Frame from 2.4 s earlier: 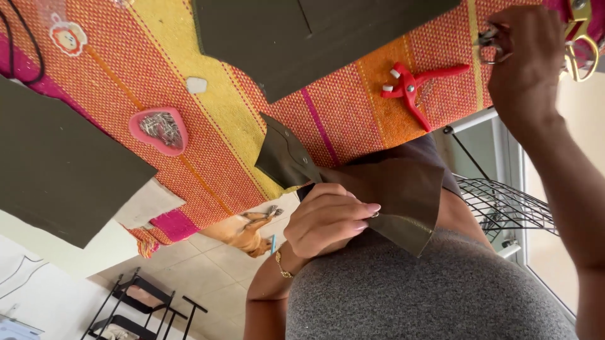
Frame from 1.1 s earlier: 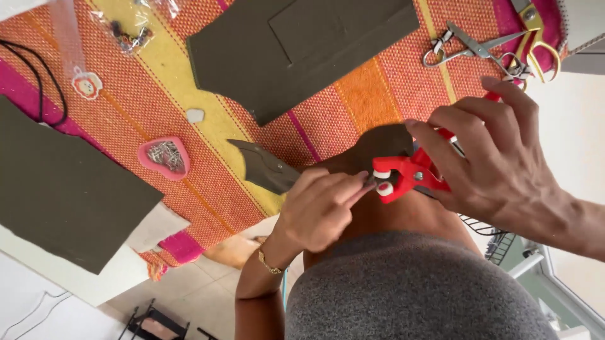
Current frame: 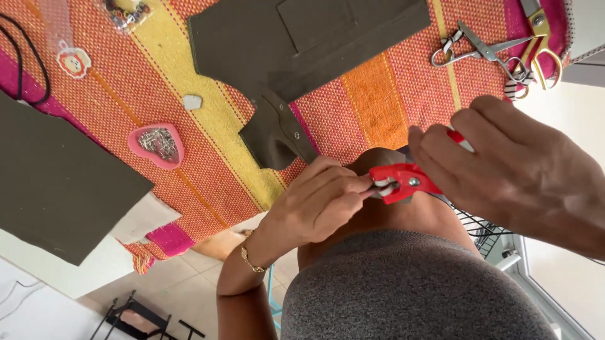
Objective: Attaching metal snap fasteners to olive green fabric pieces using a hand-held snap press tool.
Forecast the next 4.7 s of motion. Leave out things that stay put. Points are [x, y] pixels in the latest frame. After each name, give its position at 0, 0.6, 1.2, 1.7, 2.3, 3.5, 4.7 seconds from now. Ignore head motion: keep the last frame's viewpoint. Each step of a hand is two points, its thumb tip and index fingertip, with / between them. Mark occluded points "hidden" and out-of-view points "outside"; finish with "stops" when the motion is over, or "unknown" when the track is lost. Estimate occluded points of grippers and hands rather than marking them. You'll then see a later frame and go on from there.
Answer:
red snap press pliers: [418, 178] [410, 174] [400, 153] [408, 157] [416, 166] [469, 163] [453, 142]
olive fabric panel with metal snaps: [317, 156] [313, 152] [319, 153] [310, 142] [299, 155] [357, 148] [318, 104]
left hand: [366, 192]/[364, 195] [368, 193]/[360, 182] [358, 165]/[336, 158] [360, 161]/[358, 160] [365, 179]/[366, 171] [387, 174]/[375, 182] [356, 175]/[350, 150]
right hand: [418, 141]/[423, 131] [409, 140]/[419, 135] [420, 121]/[440, 148] [423, 116]/[452, 143] [428, 118]/[431, 127] [452, 174]/[425, 170] [447, 145]/[428, 133]

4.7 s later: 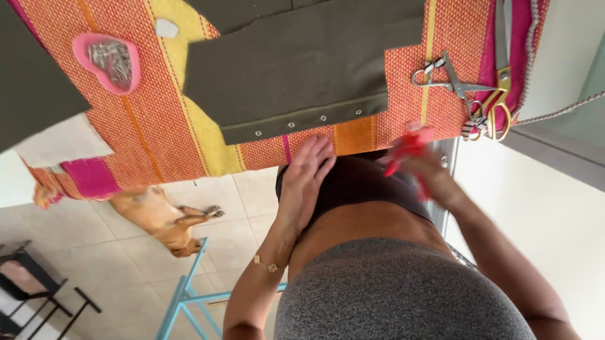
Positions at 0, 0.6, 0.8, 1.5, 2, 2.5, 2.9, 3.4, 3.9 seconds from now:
red snap press pliers: [409, 156] [377, 138] [378, 124] [380, 123] [387, 123] [386, 120] [389, 118] [385, 114] [384, 109]
olive fabric panel with metal snaps: [298, 76] [297, 69] [295, 67] [278, 68] [285, 67] [286, 68] [284, 68] stops
left hand: [314, 157]/[315, 135] [356, 108]/[353, 116] [361, 101]/[359, 117] [355, 90]/[354, 104] [381, 93]/[376, 95] [386, 90]/[382, 97] [360, 91]/[371, 107] [361, 88]/[366, 93] [363, 73]/[365, 86]
right hand: [404, 155]/[390, 142] [361, 149]/[355, 144] [353, 138]/[356, 142] [363, 129]/[370, 139] [371, 127]/[384, 138] [371, 124]/[386, 137] [364, 126]/[374, 134] [356, 127]/[367, 134] [370, 125]/[376, 134]

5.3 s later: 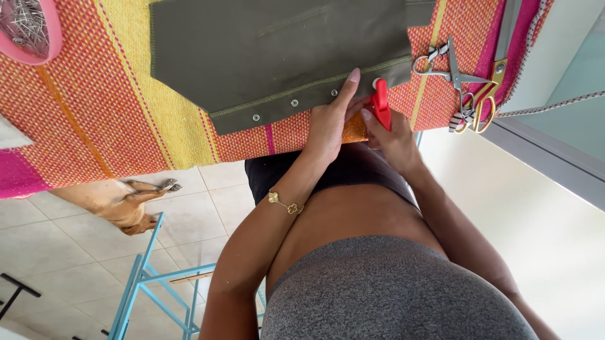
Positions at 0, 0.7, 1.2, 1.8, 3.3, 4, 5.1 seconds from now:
red snap press pliers: [381, 106] [481, 31] [470, 47] stops
olive fabric panel with metal snaps: [286, 52] [289, 35] [359, 84] [457, 167] [321, 82] stops
left hand: [362, 74]/[362, 83] [363, 89]/[373, 75] [419, 124]/[428, 122] [516, 237]/[504, 236] [225, 64]/[217, 76] [220, 55]/[205, 69] [274, 68]/[251, 14]
right hand: [362, 113]/[368, 135] [465, 38]/[522, 14] [462, 91]/[462, 90] [567, 220]/[562, 222] [416, 36]/[430, 38] [416, 35]/[424, 41] [374, 64]/[384, 17]

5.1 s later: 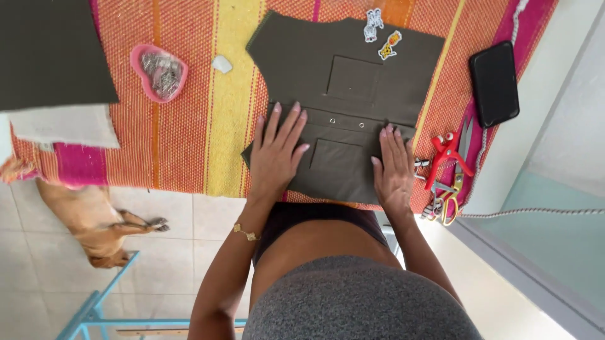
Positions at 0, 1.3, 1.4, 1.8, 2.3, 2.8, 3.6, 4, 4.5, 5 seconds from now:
olive fabric panel with metal snaps: [336, 159] [318, 161] [318, 161] [318, 161] [320, 159] [322, 159] stops
left hand: [310, 143]/[305, 111] [222, 181]/[206, 168] [221, 182]/[208, 168] [222, 168]/[217, 162] [285, 114]/[262, 117] [277, 110]/[265, 126] [278, 110]/[265, 126] [274, 115]/[264, 131] stops
right hand: [373, 157]/[382, 132] outside/[449, 6] outside [444, 7]/[440, 18] [394, 143]/[398, 134] [395, 140]/[419, 150] stops

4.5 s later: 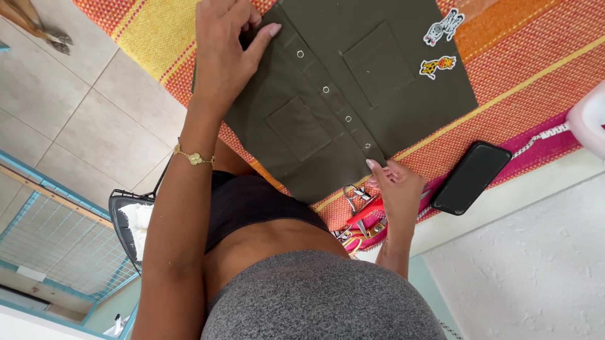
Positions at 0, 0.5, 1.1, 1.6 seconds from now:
left hand: [277, 21]/[253, 34] [278, 23]/[252, 34] [213, 53]/[191, 49] [166, 72]/[176, 62]
right hand: [370, 161]/[378, 184] [370, 161]/[379, 184] [366, 167]/[376, 165] [366, 168]/[388, 158]

